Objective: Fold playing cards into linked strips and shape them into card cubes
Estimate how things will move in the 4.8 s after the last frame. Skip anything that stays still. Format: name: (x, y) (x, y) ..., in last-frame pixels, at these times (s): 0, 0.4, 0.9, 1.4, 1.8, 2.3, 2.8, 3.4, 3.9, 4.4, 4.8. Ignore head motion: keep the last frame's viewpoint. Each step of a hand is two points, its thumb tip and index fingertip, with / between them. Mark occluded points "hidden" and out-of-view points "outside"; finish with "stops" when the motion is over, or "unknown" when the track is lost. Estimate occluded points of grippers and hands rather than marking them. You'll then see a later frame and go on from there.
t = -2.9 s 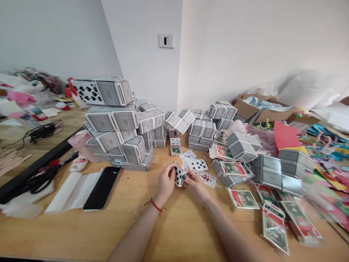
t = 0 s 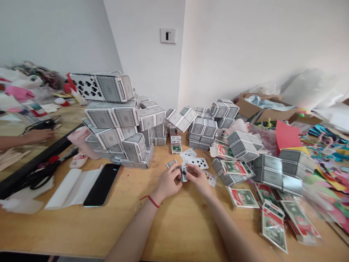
left hand: (179, 182)/(180, 181) (180, 183)/(181, 183) (184, 183)/(184, 183) (183, 176)/(186, 174) (185, 180)/(184, 164) (186, 181)/(184, 165) (186, 182)/(185, 166) (179, 177)/(181, 164) (179, 177)/(182, 165) (177, 175)/(180, 163) (179, 177)/(183, 164)
right hand: (186, 174)/(186, 166) (185, 174)/(183, 168) (186, 176)/(186, 167) (184, 182)/(187, 167) (189, 174)/(189, 162) (189, 177)/(190, 159) (188, 177)/(189, 160) (187, 172)/(184, 174) (186, 172)/(186, 178) (185, 175)/(183, 167) (186, 174)/(183, 170)

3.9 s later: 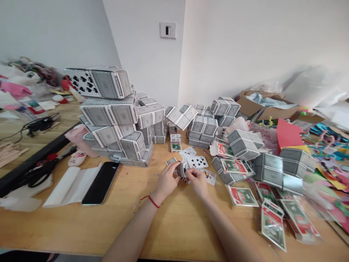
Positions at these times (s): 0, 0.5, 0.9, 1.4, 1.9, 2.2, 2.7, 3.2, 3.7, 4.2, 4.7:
folded playing card unit: (182, 170) (180, 168) (181, 169) (181, 175) (184, 177) (173, 167) (167, 163) stops
eight of spades playing card: hidden hidden hidden hidden hidden (184, 173) (184, 173) (176, 166) (176, 162) (176, 162) (178, 172)
six of spades playing card: (198, 162) (198, 162) (198, 162) (198, 162) (198, 162) (198, 162) (198, 162) (197, 163) (195, 163) (195, 168) (187, 167)
left hand: (178, 176)/(182, 163) (177, 173)/(180, 161) (178, 175)/(182, 163) (177, 168)/(177, 173) (180, 172)/(180, 182) (167, 163)/(167, 173) (162, 161)/(161, 161) (171, 163)/(176, 168) (172, 165)/(171, 169) (171, 164)/(173, 165) (175, 167)/(178, 166)
right hand: (185, 170)/(185, 176) (184, 174)/(182, 166) (185, 173)/(182, 168) (180, 179)/(183, 177) (187, 172)/(185, 177) (193, 169)/(190, 167) (199, 170)/(192, 167) (197, 169)/(192, 169) (196, 171)/(191, 168) (203, 165)/(199, 164) (190, 170)/(193, 158)

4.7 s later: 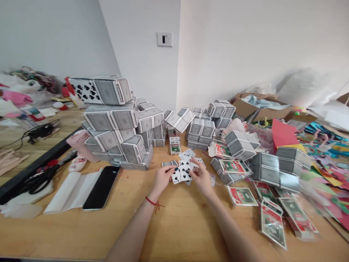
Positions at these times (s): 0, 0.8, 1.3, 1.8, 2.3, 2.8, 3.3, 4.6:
six of spades playing card: (186, 168) (182, 175) (182, 173) (181, 173) (182, 174) (184, 173) (182, 174) (184, 176)
left hand: (175, 169)/(178, 168) (179, 172)/(178, 169) (177, 172)/(176, 169) (176, 172)/(176, 169) (176, 172)/(177, 169) (178, 173)/(180, 170) (179, 173)/(179, 171) (182, 177)/(182, 178)
right hand: (190, 171)/(192, 160) (186, 173)/(185, 174) (187, 171)/(188, 176) (187, 172)/(186, 175) (186, 173)/(185, 177) (188, 172)/(187, 175) (186, 173)/(187, 178) (186, 173)/(184, 176)

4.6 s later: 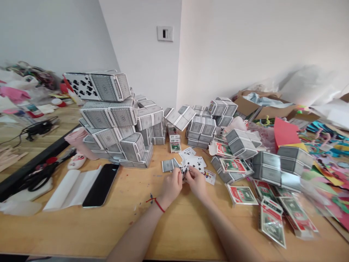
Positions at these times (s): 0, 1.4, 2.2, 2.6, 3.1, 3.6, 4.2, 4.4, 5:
eight of spades playing card: (184, 175) (183, 175) (182, 179) (181, 180) (180, 179) (184, 167) (181, 172) stops
six of spades playing card: (184, 175) (183, 175) (182, 179) (181, 180) (180, 179) (184, 167) (181, 172) stops
left hand: (182, 175)/(182, 176) (178, 170)/(180, 165) (177, 171)/(179, 171) (179, 172)/(180, 169) (181, 170)/(178, 174) (181, 171)/(180, 166) (176, 171)/(176, 173) (177, 169)/(177, 171) (176, 171)/(181, 166)
right hand: (186, 171)/(184, 174) (188, 173)/(186, 168) (187, 173)/(185, 172) (185, 172)/(184, 174) (185, 172)/(184, 175) (190, 168)/(191, 169) (187, 171)/(184, 166) (188, 169)/(185, 167) (187, 170)/(187, 169)

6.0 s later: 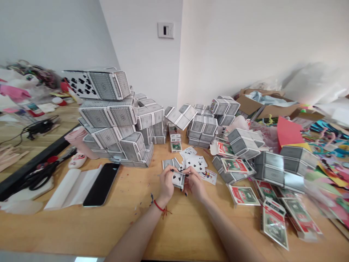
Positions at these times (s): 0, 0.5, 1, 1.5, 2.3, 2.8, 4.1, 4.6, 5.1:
eight of spades playing card: (178, 179) (180, 177) (181, 178) (179, 173) (181, 173) (175, 165) (183, 173) stops
six of spades playing card: (178, 179) (180, 177) (181, 178) (180, 173) (182, 174) (186, 170) (185, 173) stops
left hand: (173, 171)/(177, 174) (181, 171)/(182, 172) (179, 170)/(182, 172) (178, 169)/(179, 163) (178, 169)/(182, 164) (170, 165)/(170, 160) (184, 181)/(182, 181) stops
right hand: (184, 173)/(184, 174) (185, 172)/(184, 176) (183, 173)/(183, 177) (183, 172)/(184, 173) (186, 174)/(185, 174) (191, 167)/(190, 168) (186, 171)/(185, 166) (185, 173)/(185, 167) (185, 172)/(185, 169)

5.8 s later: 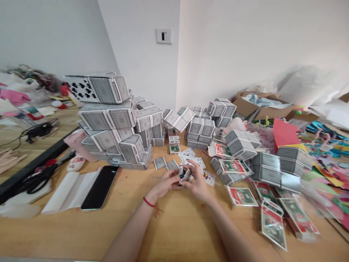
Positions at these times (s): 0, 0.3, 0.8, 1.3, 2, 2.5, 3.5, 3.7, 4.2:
eight of spades playing card: (184, 174) (182, 171) (182, 173) (180, 172) (179, 171) (178, 172) (164, 170) stops
six of spades playing card: (185, 174) (184, 171) (183, 173) (180, 172) (179, 171) (178, 172) (164, 170) stops
left hand: (181, 175)/(183, 172) (182, 178)/(182, 166) (183, 181)/(182, 165) (178, 178)/(180, 164) (177, 177)/(178, 163) (177, 173)/(178, 166) (157, 166)/(154, 170) (144, 172)/(138, 181) (136, 178)/(128, 185)
right hand: (182, 184)/(188, 162) (185, 177)/(186, 162) (185, 179)/(185, 163) (184, 173)/(181, 170) (182, 177)/(179, 168) (183, 176)/(182, 177) (195, 174)/(193, 163) stops

